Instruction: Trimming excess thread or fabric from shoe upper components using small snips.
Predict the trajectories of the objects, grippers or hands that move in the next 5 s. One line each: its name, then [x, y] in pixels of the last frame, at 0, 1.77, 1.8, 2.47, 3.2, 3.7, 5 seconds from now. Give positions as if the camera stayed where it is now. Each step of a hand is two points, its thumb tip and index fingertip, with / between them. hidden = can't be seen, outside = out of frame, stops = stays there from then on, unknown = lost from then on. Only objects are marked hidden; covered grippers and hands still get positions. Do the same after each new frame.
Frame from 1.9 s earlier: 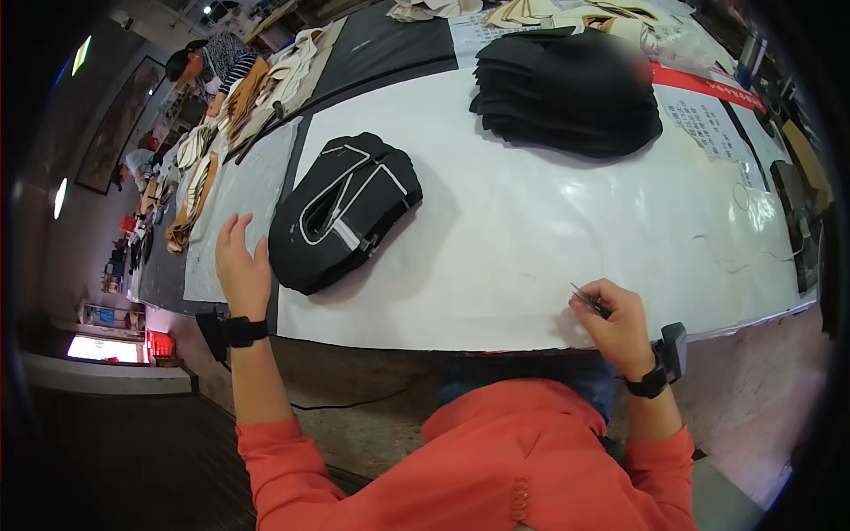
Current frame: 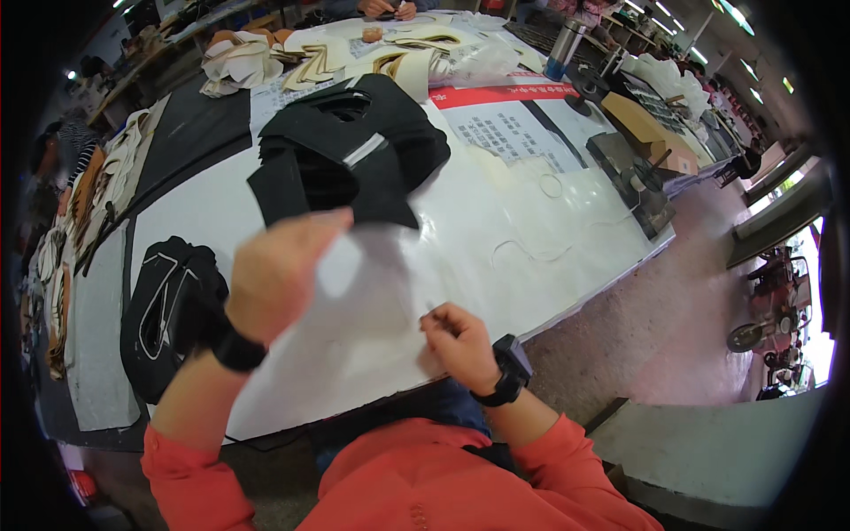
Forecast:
small metal thread snips: [433, 315] [322, 297] [328, 299] [335, 320] [332, 291] [378, 305] [398, 385]
black U-shaped shoe upper: [332, 159] [373, 358] [373, 358] [377, 357] [378, 360] [383, 349] [395, 325]
thin white tape strip: [545, 255] [296, 350] [303, 349] [309, 366] [311, 351] [322, 330] [340, 354]
left hand: [315, 242]/[343, 217] [345, 390]/[325, 361] [343, 390]/[324, 360] [346, 389]/[329, 362] [339, 371]/[331, 356] [337, 360]/[339, 344] [340, 363]/[340, 331]
right hand: [419, 322]/[420, 330] [319, 318]/[327, 307] [325, 318]/[332, 306] [340, 337]/[342, 328] [338, 309]/[348, 299] [385, 307]/[364, 296] [401, 397]/[383, 343]

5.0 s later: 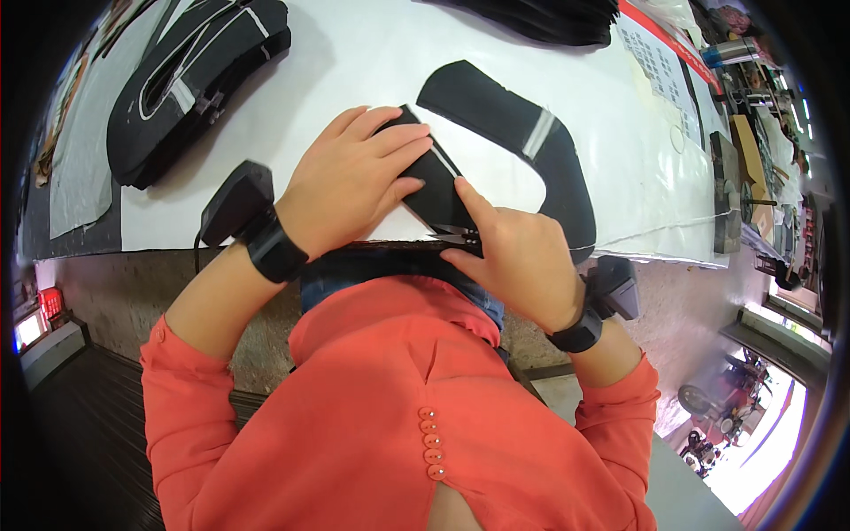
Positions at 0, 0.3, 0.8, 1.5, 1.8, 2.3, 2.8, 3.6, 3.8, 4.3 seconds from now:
small metal thread snips: [458, 238] [497, 216] [507, 180] [503, 168] [495, 171] [512, 174] [516, 172] [522, 152] [505, 172] [506, 181]
black U-shaped shoe upper: [505, 166] [485, 158] [463, 149] [460, 151] stops
thin white tape strip: [446, 161] [445, 179] [454, 181] [453, 181] [453, 182] [481, 189] [487, 190] [502, 184] [487, 193] [487, 203]
left hand: [403, 180]/[426, 142] [384, 221]/[393, 169] [429, 224]/[442, 186] [427, 223]/[437, 193] [424, 222]/[438, 195] [450, 234]/[468, 214] [469, 232]/[481, 216] [484, 225]/[498, 211] [468, 235]/[481, 222] [459, 235]/[474, 224]
right hand: [453, 255]/[468, 181] [488, 245]/[477, 182] [485, 205]/[492, 170] [486, 186]/[498, 190] [486, 190]/[501, 192] [504, 189]/[510, 189] [512, 188]/[517, 186] [521, 174]/[525, 171] [509, 197]/[515, 198] [501, 200]/[508, 195]

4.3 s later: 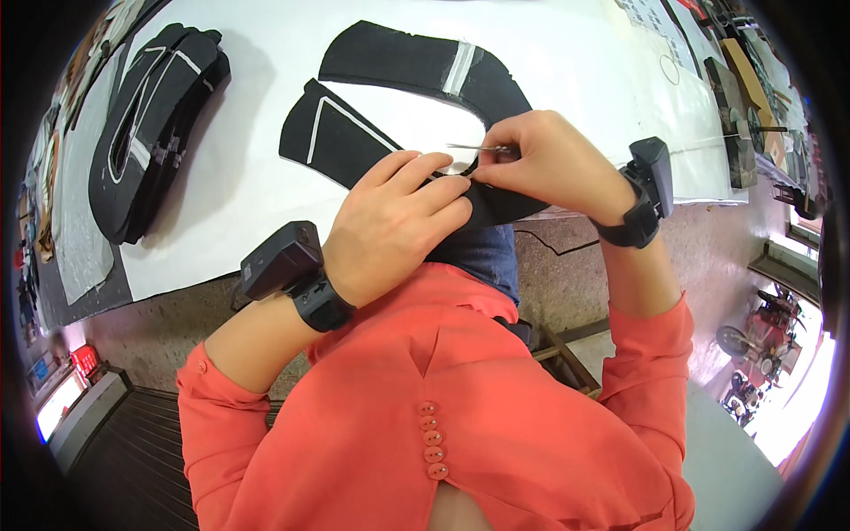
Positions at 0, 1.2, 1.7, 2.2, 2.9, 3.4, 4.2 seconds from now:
small metal thread snips: [485, 149] [494, 137] [496, 125] [489, 121] [476, 155] [483, 147] [475, 146]
thin white tape strip: [467, 177] [477, 168] [484, 160] [468, 170] [457, 184] [462, 177] [461, 176]
left hand: [443, 218]/[457, 203] [449, 215]/[458, 202] [463, 207]/[472, 194] [446, 264]/[459, 223] [433, 230]/[445, 215] [445, 222]/[455, 209] [439, 223]/[451, 207]
right hand: [482, 170]/[492, 163] [495, 163]/[499, 154] [498, 146]/[507, 138] [499, 149]/[504, 139] [479, 178]/[490, 180] [489, 168]/[494, 159] [484, 170]/[492, 167]

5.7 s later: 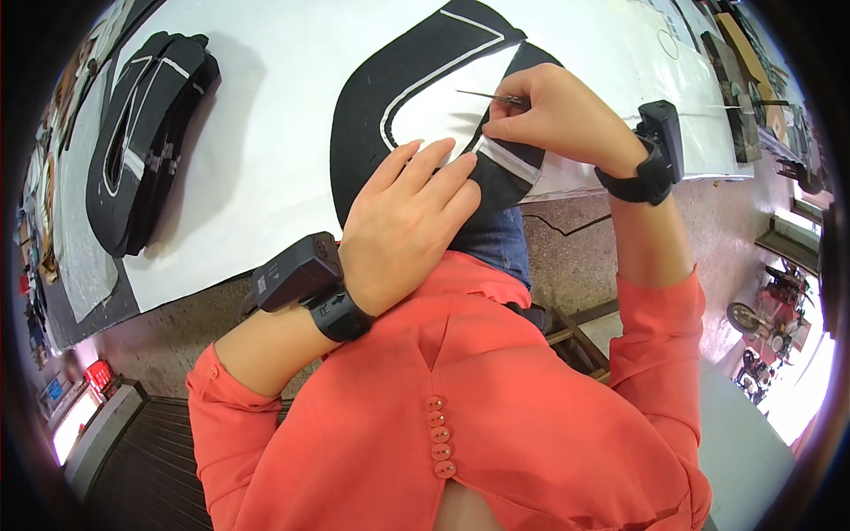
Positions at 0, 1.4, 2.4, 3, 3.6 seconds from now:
small metal thread snips: [499, 98] [518, 88] [506, 95] [518, 99] [526, 79]
black U-shaped shoe upper: [436, 122] [424, 129] [406, 145] [410, 143] [423, 145]
thin white tape strip: [479, 143] [489, 133] [474, 140] [492, 132] [507, 106]
left hand: [450, 206]/[462, 188] [454, 202]/[465, 187] [440, 213]/[453, 193] [451, 184]/[473, 171] [462, 155]/[489, 143]
right hand: [496, 127]/[508, 125] [508, 115]/[523, 107] [497, 120]/[503, 115] [505, 124]/[519, 122] [518, 105]/[533, 106]

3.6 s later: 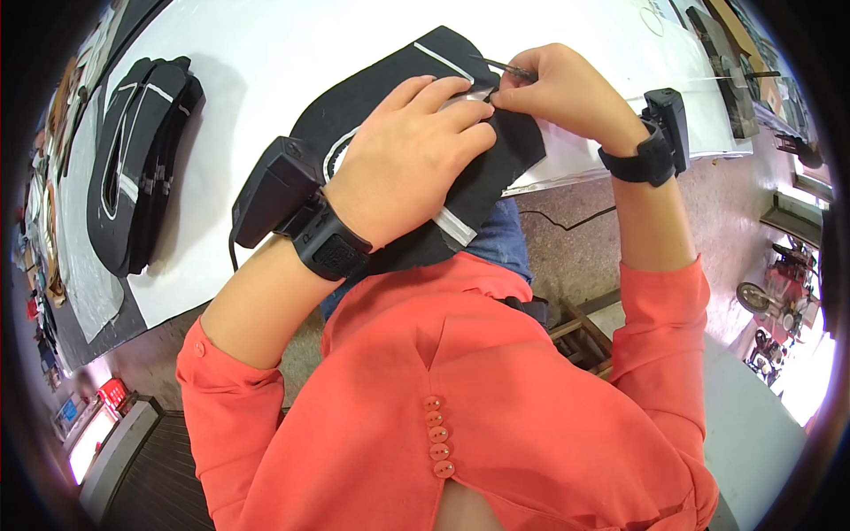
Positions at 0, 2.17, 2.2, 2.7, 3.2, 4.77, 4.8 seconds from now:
small metal thread snips: [509, 69] [480, 198] [468, 201] [430, 172] [471, 145] [483, 142] [484, 141]
black U-shaped shoe upper: [414, 143] [404, 161] [401, 160] [297, 106] [118, 180] stops
thin white tape strip: [489, 98] [670, 101] stops
left hand: [448, 151]/[474, 137] [287, 162]/[283, 130] [262, 166]/[258, 143] [186, 138]/[185, 126] [90, 250]/[73, 247] unknown
right hand: [502, 96]/[518, 96] [470, 210]/[483, 189] [462, 215]/[473, 193] [415, 187]/[424, 168] [458, 156]/[458, 144] [464, 155]/[471, 133] [464, 154]/[471, 133]

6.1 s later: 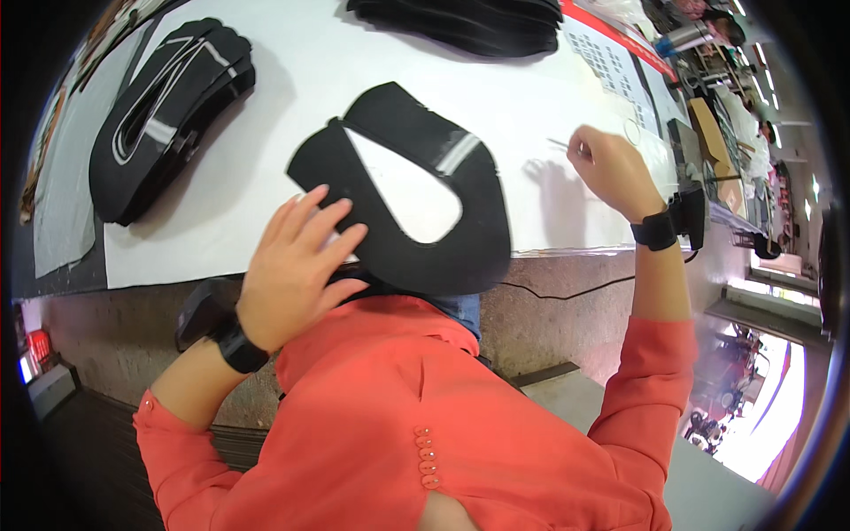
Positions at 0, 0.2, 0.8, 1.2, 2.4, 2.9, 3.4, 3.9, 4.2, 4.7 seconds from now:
small metal thread snips: [571, 146] [445, 96] [389, 132] [384, 145] [403, 140] [452, 233] [435, 236] [420, 249] [449, 229] [469, 190]
black U-shaped shoe upper: [412, 199] [429, 200] [425, 205] [428, 205] [435, 201] [444, 187] [446, 187] [448, 186] [448, 174] [423, 168]
thin white tape strip: [640, 133] [391, 123] [360, 181] [367, 192] [381, 149] [387, 164] [405, 183] [404, 183] [396, 189] [421, 199]
left hand: [347, 285]/[358, 230] [389, 290]/[400, 238] [356, 254]/[353, 204] [353, 254]/[345, 212] [355, 212]/[373, 190] [356, 203]/[372, 187] [354, 198]/[377, 173] [354, 199]/[381, 168] [357, 239]/[361, 199] [391, 251]/[410, 219]
right hand: [572, 159]/[575, 155] [445, 101]/[444, 93] [383, 159]/[395, 156] [391, 169]/[399, 165] [403, 149]/[400, 144] [458, 230]/[433, 197] [452, 238]/[429, 207] [413, 259]/[427, 204] [445, 240]/[433, 204] [453, 205]/[457, 193]

